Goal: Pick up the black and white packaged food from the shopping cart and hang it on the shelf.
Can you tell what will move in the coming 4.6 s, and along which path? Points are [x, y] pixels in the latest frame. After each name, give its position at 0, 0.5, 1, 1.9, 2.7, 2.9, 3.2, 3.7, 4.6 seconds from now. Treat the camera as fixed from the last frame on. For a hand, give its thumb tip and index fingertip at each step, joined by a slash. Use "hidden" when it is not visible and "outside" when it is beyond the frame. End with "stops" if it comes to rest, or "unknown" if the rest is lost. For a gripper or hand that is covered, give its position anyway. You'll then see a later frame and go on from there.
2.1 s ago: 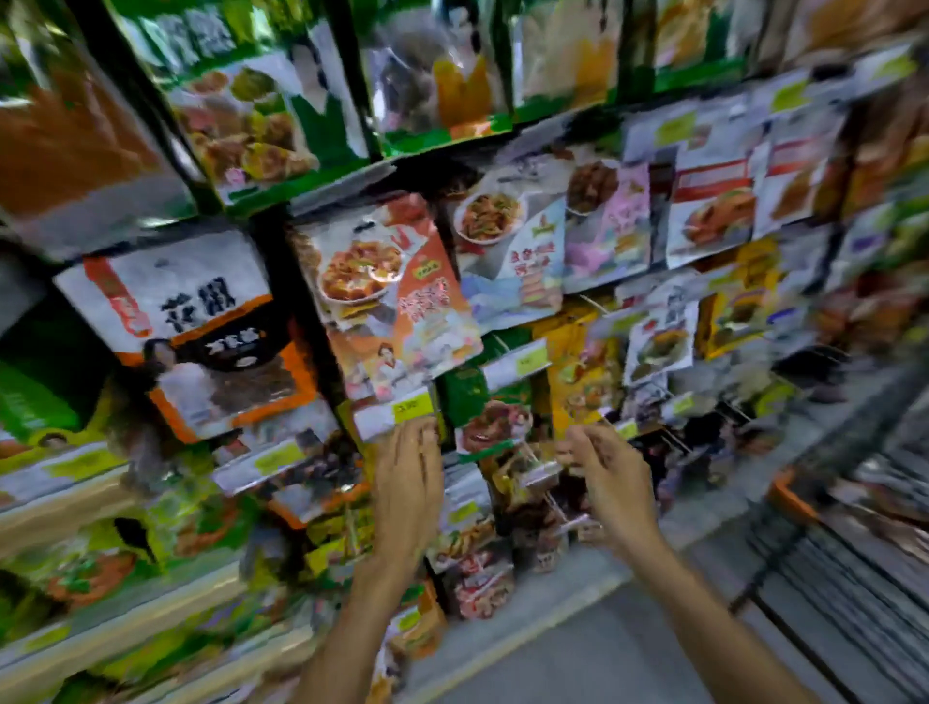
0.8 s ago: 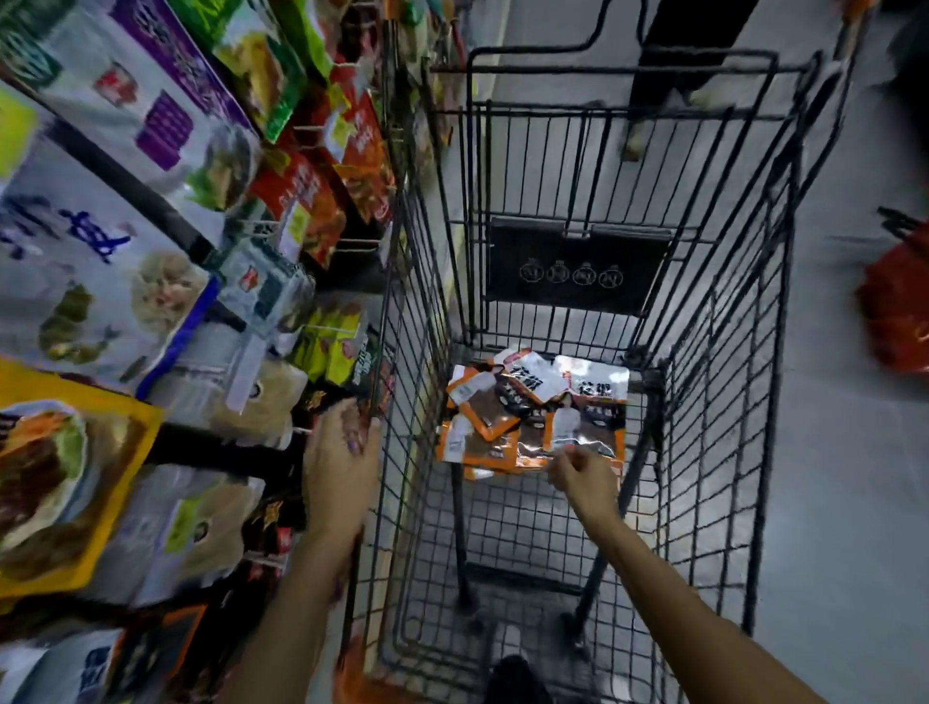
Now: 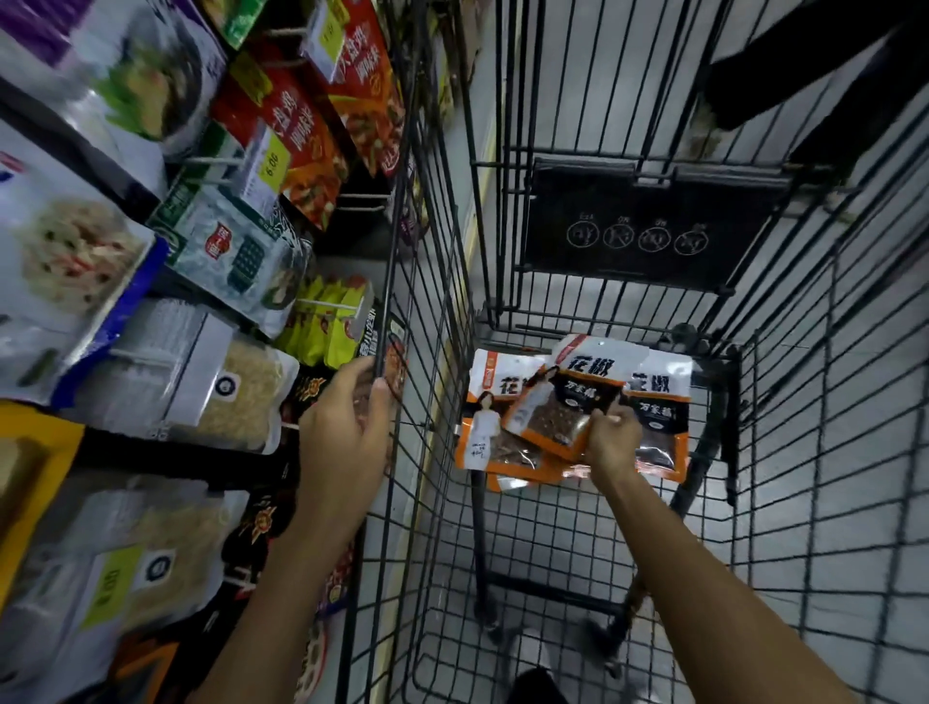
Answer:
black and white peppercorn packet: [575, 396] [578, 421] [526, 418] [539, 454] hidden hidden hidden hidden hidden
black and white peppercorn packet: [658, 414] [658, 414] [639, 406] [726, 414] hidden hidden hidden hidden hidden
left hand: [377, 376]/[378, 354] [566, 433]/[556, 424] [520, 428]/[513, 422] [526, 466]/[511, 459] unknown
right hand: [596, 416]/[598, 404] [632, 446]/[617, 431] [638, 427]/[686, 434] [709, 444]/[716, 433] unknown

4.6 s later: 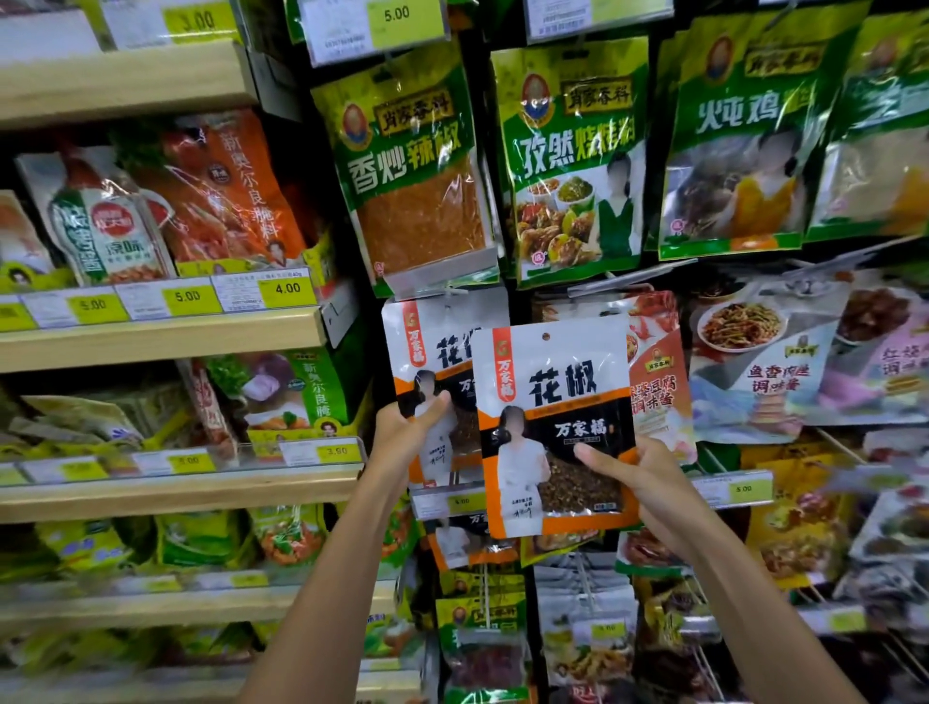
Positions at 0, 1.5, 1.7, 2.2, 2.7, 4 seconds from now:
black and white peppercorn packet: [556, 425] [459, 376] [458, 367] [462, 353] [462, 353] hidden
left hand: [451, 391]/[441, 391] [301, 329]/[293, 302] [302, 331]/[293, 302] [318, 349]/[309, 314] [736, 611]/[751, 634] outside
right hand: [576, 452]/[568, 443] [472, 369]/[489, 375] [474, 359]/[500, 390] [490, 393]/[506, 408] outside outside

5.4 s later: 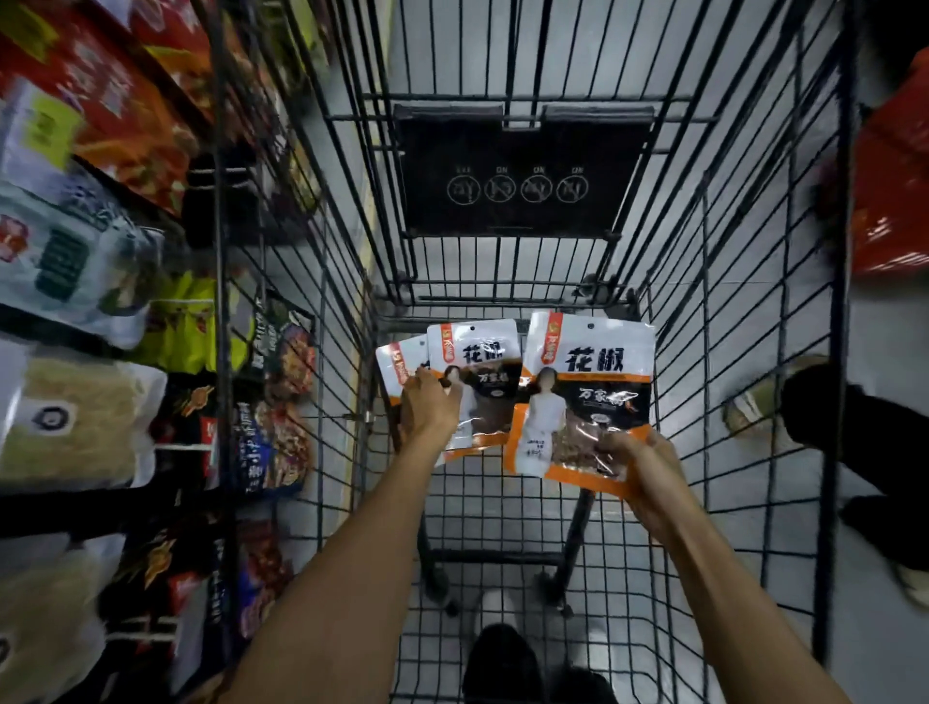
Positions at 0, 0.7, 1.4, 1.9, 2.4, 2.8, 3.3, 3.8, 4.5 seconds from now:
black and white peppercorn packet: [582, 402] [599, 393] [623, 417] outside hidden hidden hidden hidden hidden
black and white peppercorn packet: [479, 383] [495, 378] [433, 399] hidden hidden hidden hidden hidden hidden
left hand: [458, 376]/[428, 379] [491, 385]/[429, 377] [432, 410]/[416, 399] unknown
right hand: [598, 443]/[608, 438] [603, 415]/[608, 423] [630, 448]/[634, 445] outside unknown

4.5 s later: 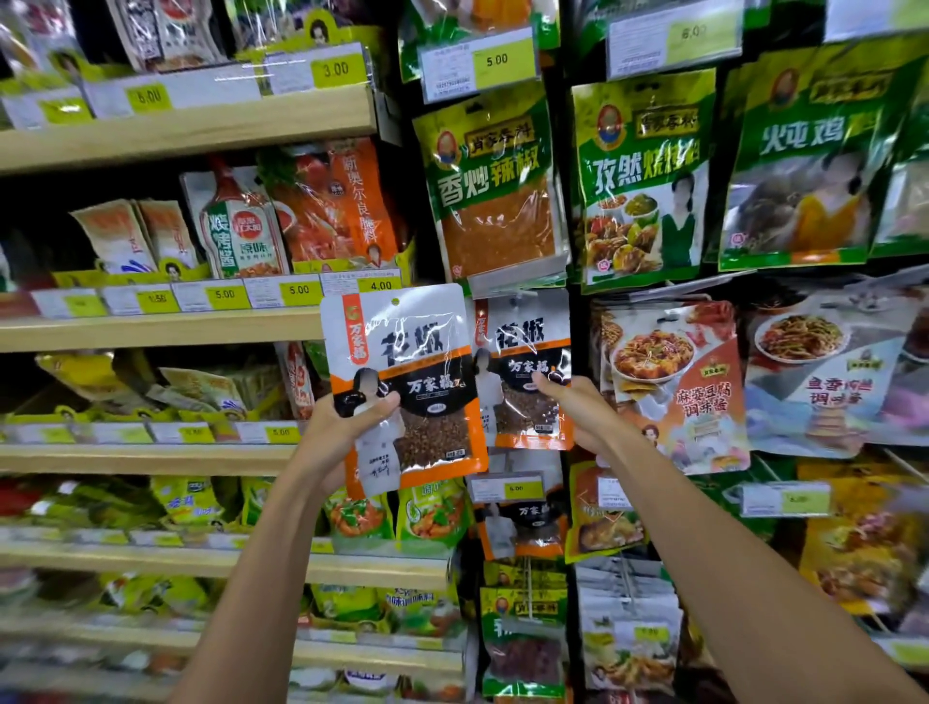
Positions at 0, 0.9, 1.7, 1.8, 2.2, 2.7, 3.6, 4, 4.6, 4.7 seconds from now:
black and white peppercorn packet: [524, 370] [513, 305] hidden hidden hidden hidden hidden hidden hidden hidden
black and white peppercorn packet: [405, 388] [523, 414] [513, 382] [514, 380] [515, 366] [514, 303] stops
left hand: [400, 399]/[371, 368] [424, 365]/[423, 356] [386, 316]/[376, 304] [387, 318]/[374, 304] [388, 321]/[375, 305] [436, 358]/[432, 337] outside outside outside outside
right hand: [529, 365]/[552, 371] [552, 384]/[548, 398] [541, 355]/[541, 371] [542, 353]/[541, 368] [537, 339]/[542, 363] [600, 389]/[601, 384] outside outside outside outside

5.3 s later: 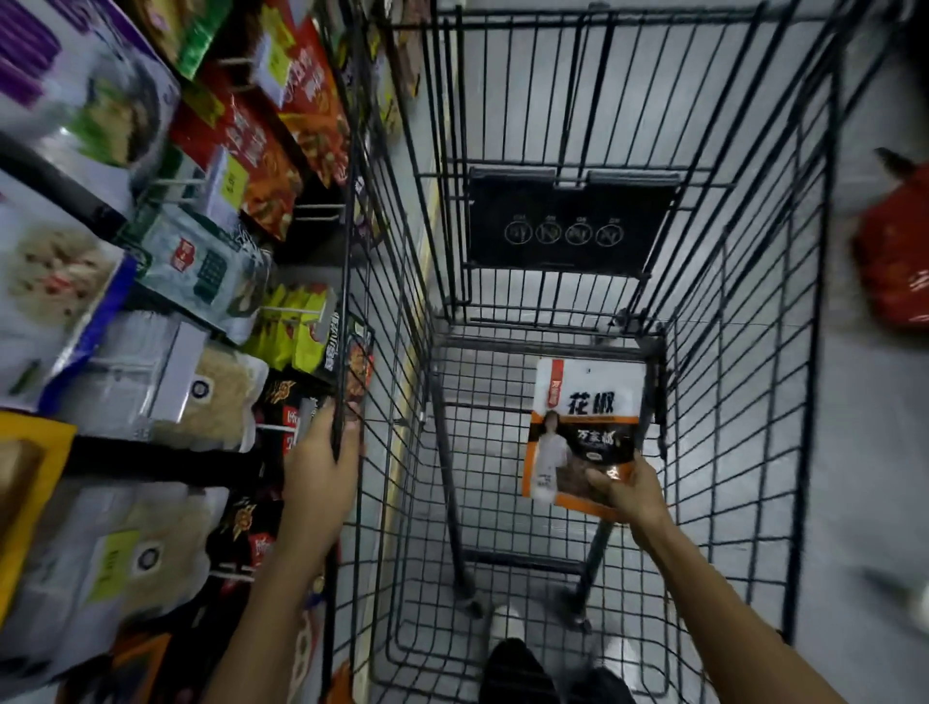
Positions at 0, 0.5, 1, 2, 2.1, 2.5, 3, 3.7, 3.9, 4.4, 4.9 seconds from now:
black and white peppercorn packet: [584, 435] [605, 539] hidden hidden hidden hidden hidden hidden hidden hidden hidden
left hand: [350, 418]/[348, 406] [241, 670]/[268, 627] unknown
right hand: [585, 477]/[599, 456] [621, 624]/[638, 616] unknown

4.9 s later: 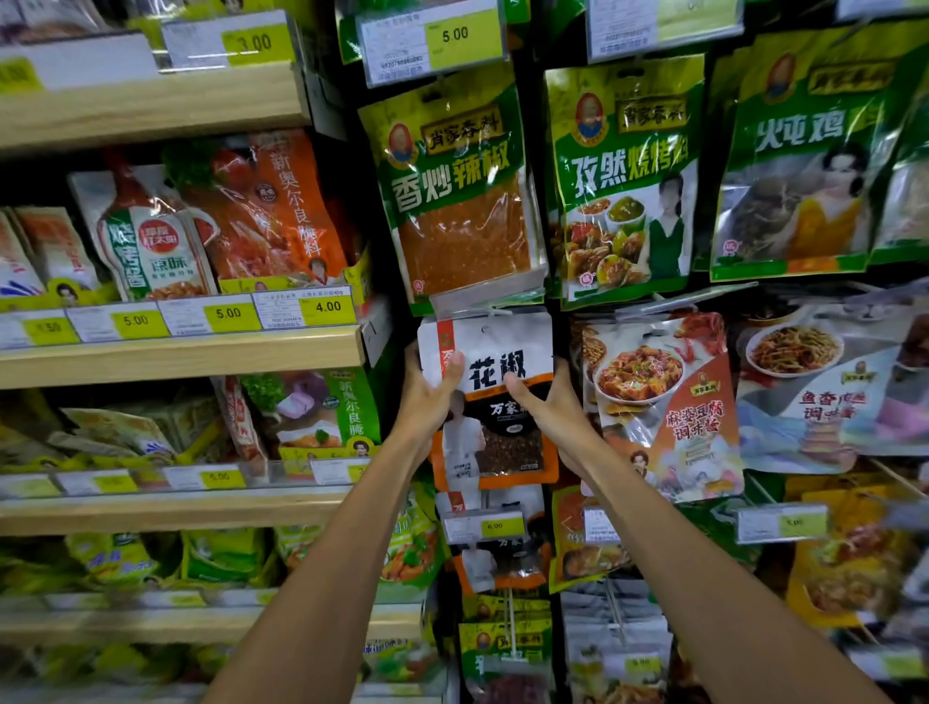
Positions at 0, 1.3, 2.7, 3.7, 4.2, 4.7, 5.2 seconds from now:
orange and white mapo tofu sauce packets: [660, 406] [659, 403] [643, 400] [650, 401] stops
left hand: [465, 352]/[437, 344] [641, 449]/[579, 395] [648, 460]/[587, 409] [660, 441]/[644, 416] outside outside outside
right hand: [503, 370]/[549, 345] [676, 443]/[726, 405] [659, 457]/[690, 405] [775, 432]/[773, 414] outside outside outside

